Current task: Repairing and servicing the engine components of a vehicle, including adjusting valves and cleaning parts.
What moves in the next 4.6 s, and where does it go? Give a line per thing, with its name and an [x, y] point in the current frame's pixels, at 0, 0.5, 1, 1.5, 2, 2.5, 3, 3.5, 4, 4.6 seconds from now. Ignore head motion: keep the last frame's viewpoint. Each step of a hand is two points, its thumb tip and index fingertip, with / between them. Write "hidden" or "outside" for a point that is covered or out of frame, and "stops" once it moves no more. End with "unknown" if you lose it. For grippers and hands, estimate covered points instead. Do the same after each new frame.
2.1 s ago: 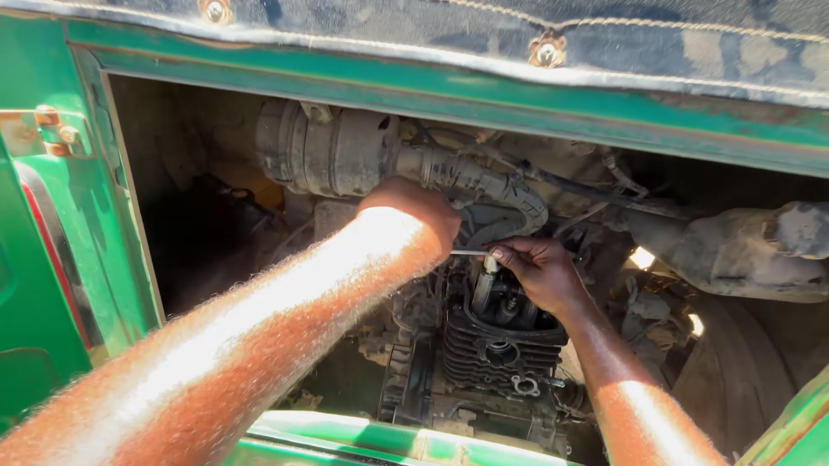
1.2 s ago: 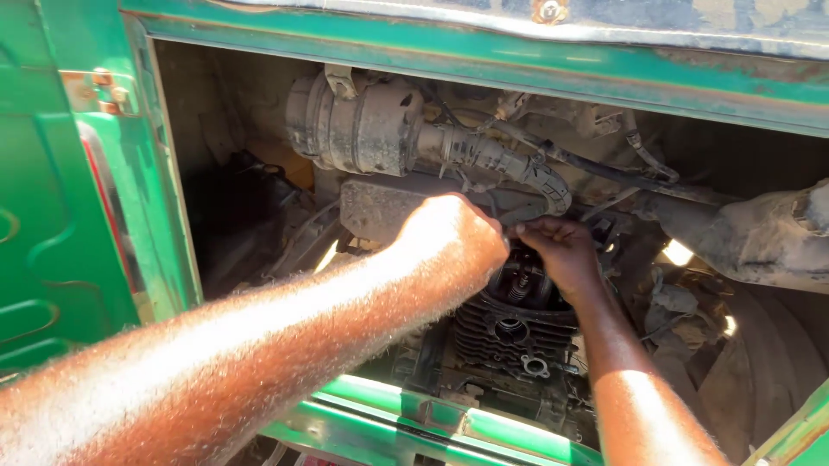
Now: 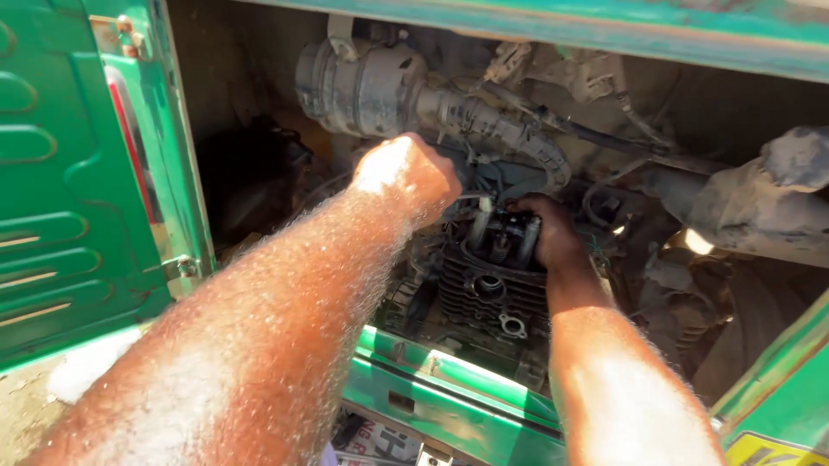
silver offset ring wrench: [466, 197] [445, 185] [461, 201] [474, 169] [486, 198] [477, 190] [467, 182] [461, 187] [461, 182] [430, 177]
left hand: [412, 207]/[414, 202] [407, 195]/[403, 194] [409, 216]/[412, 206] [426, 195]/[430, 181] [437, 191]/[438, 187] [434, 191]/[435, 191] [426, 190]/[424, 187] [418, 191]/[413, 186] [422, 187]/[416, 189] [390, 175]/[383, 167]
right hand: [519, 204]/[513, 201] [522, 197]/[517, 198] [518, 211]/[516, 204] [520, 205]/[508, 191] [505, 212]/[502, 207] [502, 215]/[494, 202] [508, 207]/[499, 192] [520, 211]/[508, 208] [515, 213]/[509, 215] [510, 215]/[502, 218]

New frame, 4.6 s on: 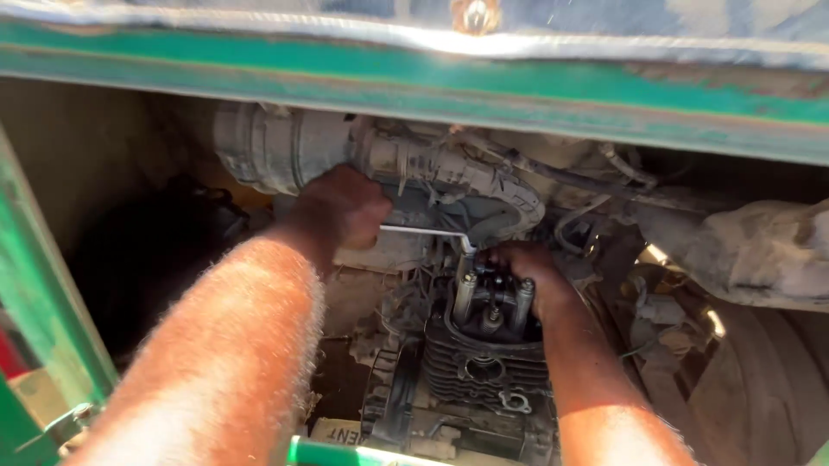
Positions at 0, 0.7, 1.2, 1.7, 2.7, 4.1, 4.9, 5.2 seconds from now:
silver offset ring wrench: [412, 230] [477, 258] [509, 280] [498, 284] [468, 275] [455, 270] [496, 293] [497, 298]
left hand: [363, 235]/[353, 226] [417, 263]/[418, 258] [434, 307]/[441, 292] [427, 295]/[436, 284] [408, 281]/[398, 278] [409, 286]/[397, 272] [445, 343]/[428, 345] [438, 386]/[449, 358]
right hand: [500, 252]/[490, 256] [549, 275]/[536, 261] [535, 292]/[531, 281] [536, 300]/[531, 287] [504, 244]/[494, 239] [521, 282]/[514, 273] [522, 286]/[514, 280] [511, 286]/[500, 280]

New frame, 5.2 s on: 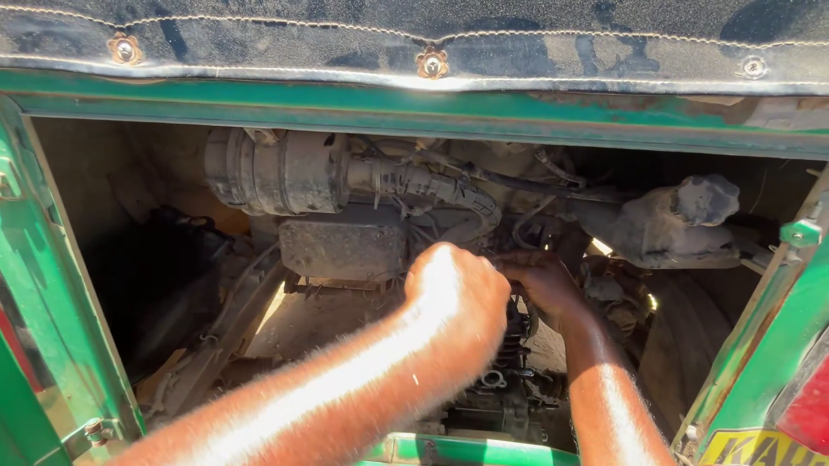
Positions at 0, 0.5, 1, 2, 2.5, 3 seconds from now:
silver offset ring wrench: [490, 268] [493, 273] [498, 279] [462, 281] outside outside
left hand: [449, 342]/[455, 318] [463, 336]/[463, 314] [459, 294]/[458, 286] [420, 274]/[417, 249] unknown
right hand: [500, 264]/[489, 261] [486, 239]/[477, 243] [473, 238]/[467, 239] [507, 245]/[493, 246] outside outside

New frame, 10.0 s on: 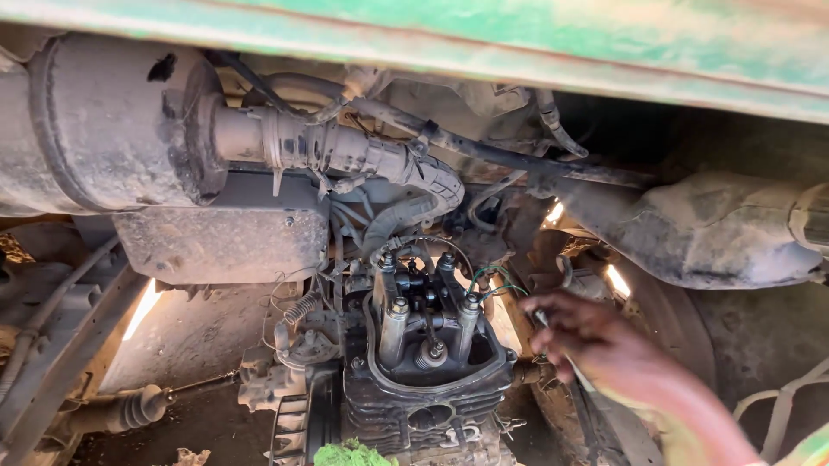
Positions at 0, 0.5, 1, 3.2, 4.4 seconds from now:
long thin metal bolt: [562, 349] [517, 326] [514, 334] hidden hidden
right hand: [549, 341]/[524, 318] [517, 322]/[504, 299] [519, 327]/[511, 305] [486, 341]/[487, 334] outside

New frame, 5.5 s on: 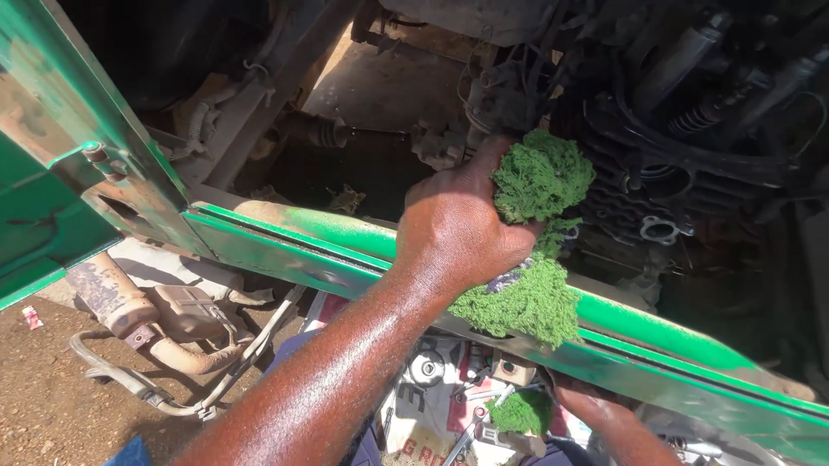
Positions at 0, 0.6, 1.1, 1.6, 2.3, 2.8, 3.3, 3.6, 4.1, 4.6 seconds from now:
thin green wire: hidden hidden hidden hidden hidden [712, 177] [758, 208] [790, 230] stops
right hand: [534, 381]/[532, 352] outside outside outside outside outside outside outside outside outside

